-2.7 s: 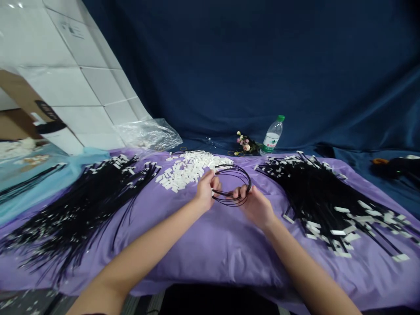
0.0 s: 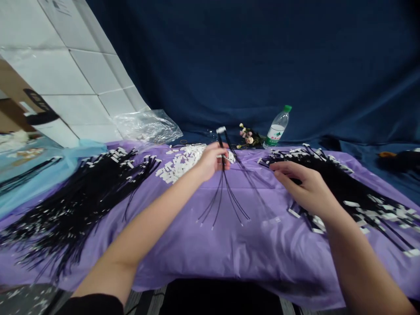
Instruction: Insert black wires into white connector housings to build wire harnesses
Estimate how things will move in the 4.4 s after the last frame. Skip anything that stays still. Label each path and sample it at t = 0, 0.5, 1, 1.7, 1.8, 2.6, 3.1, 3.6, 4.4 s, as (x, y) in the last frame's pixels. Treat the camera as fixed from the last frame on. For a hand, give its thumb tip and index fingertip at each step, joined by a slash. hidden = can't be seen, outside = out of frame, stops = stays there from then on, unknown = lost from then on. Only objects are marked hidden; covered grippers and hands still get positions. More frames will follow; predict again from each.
black wire bundle with a white connector: (224, 173) (221, 188) (222, 193) (227, 204) (227, 203) (228, 200) (227, 197) stops
small white connector housing: hidden hidden (232, 157) (238, 172) (237, 173) (233, 170) (232, 171) (232, 170) (228, 164)
left hand: (227, 153)/(227, 150) (221, 160)/(225, 170) (224, 164)/(224, 159) (233, 171)/(233, 178) (235, 172)/(234, 178) (235, 169)/(233, 176) (234, 168)/(232, 174) (233, 167)/(230, 175) (228, 163)/(230, 168)
right hand: (275, 175)/(270, 168) (233, 160)/(232, 161) (233, 160)/(232, 157) (233, 174)/(238, 175) (233, 174)/(238, 176) (229, 189)/(230, 192) (238, 177)/(235, 175) (264, 153)/(259, 156) (246, 171)/(249, 176)

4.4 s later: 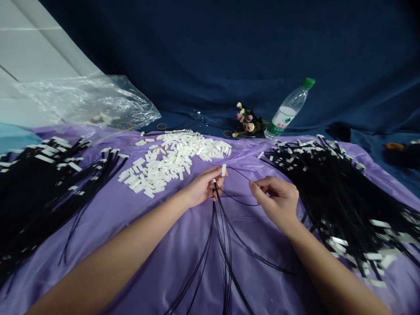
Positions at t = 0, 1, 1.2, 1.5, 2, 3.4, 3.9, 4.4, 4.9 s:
right hand: (252, 185)/(255, 192) (249, 185)/(252, 192) (251, 183)/(252, 187) (255, 180)/(253, 176) (250, 184)/(245, 177) (226, 205)/(221, 207) (231, 200)/(225, 202) (239, 184)/(237, 183) (294, 156)/(290, 154)

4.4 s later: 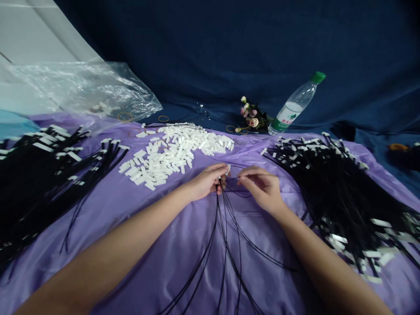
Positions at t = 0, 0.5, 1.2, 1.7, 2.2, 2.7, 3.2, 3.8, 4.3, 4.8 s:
left hand: (231, 166)/(229, 174) (232, 167)/(232, 175) (235, 172)/(233, 176) (237, 174)/(234, 179) (238, 175)/(233, 182) (228, 162)/(228, 170) stops
right hand: (243, 179)/(241, 178) (301, 152)/(296, 150) (247, 176)/(246, 177) (246, 175)/(247, 180) (245, 175)/(245, 177) (240, 200)/(233, 201) (232, 201)/(226, 200) (226, 208)/(222, 208) (229, 210)/(234, 210) (237, 195)/(229, 196)

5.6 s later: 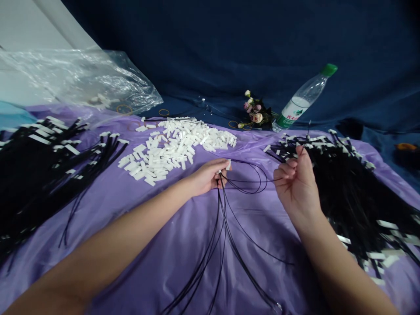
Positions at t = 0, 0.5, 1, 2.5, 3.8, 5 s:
small white connector housing: (228, 164) (230, 167) (231, 167) stops
left hand: (232, 162)/(230, 169) (233, 164)/(232, 171) (233, 164)/(232, 172) (238, 170)/(231, 176) (234, 163)/(232, 171) (236, 167)/(233, 174)
right hand: (301, 153)/(297, 149) (254, 172)/(253, 174) (253, 171)/(254, 174) (247, 173)/(243, 172) (235, 198)/(229, 197) (254, 176)/(255, 180)

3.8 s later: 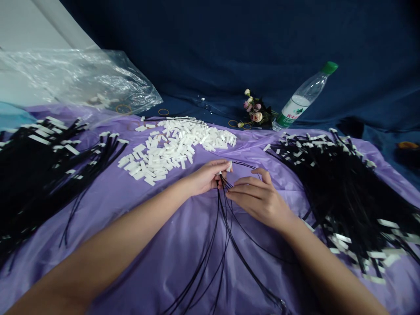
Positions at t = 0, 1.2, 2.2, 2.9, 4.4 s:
right hand: (234, 197)/(229, 196) (254, 176)/(254, 179) (251, 175)/(250, 179) (249, 175)/(247, 171) (256, 210)/(236, 219)

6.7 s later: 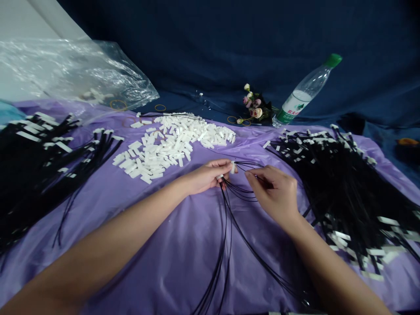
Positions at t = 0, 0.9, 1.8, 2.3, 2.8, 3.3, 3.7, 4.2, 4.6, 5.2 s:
small white connector housing: (233, 167) (232, 166) (230, 163) (231, 163) (231, 165) (233, 166) (234, 167) (234, 168) (227, 161) (225, 160)
left hand: (236, 167)/(235, 171) (237, 165)/(233, 172) (233, 161)/(232, 169) (234, 162)/(233, 170) (236, 164)/(234, 171) (236, 166)/(234, 173) (237, 167)/(235, 174) (237, 168)/(234, 176) (231, 158)/(230, 165) (229, 157)/(229, 163)
right hand: (251, 174)/(248, 176) (251, 175)/(248, 171) (300, 155)/(297, 156) (266, 170)/(269, 171) (248, 173)/(247, 175) (248, 174)/(248, 176) (249, 173)/(248, 174) (247, 172)/(246, 175) (248, 187)/(244, 185) (232, 198)/(230, 198)

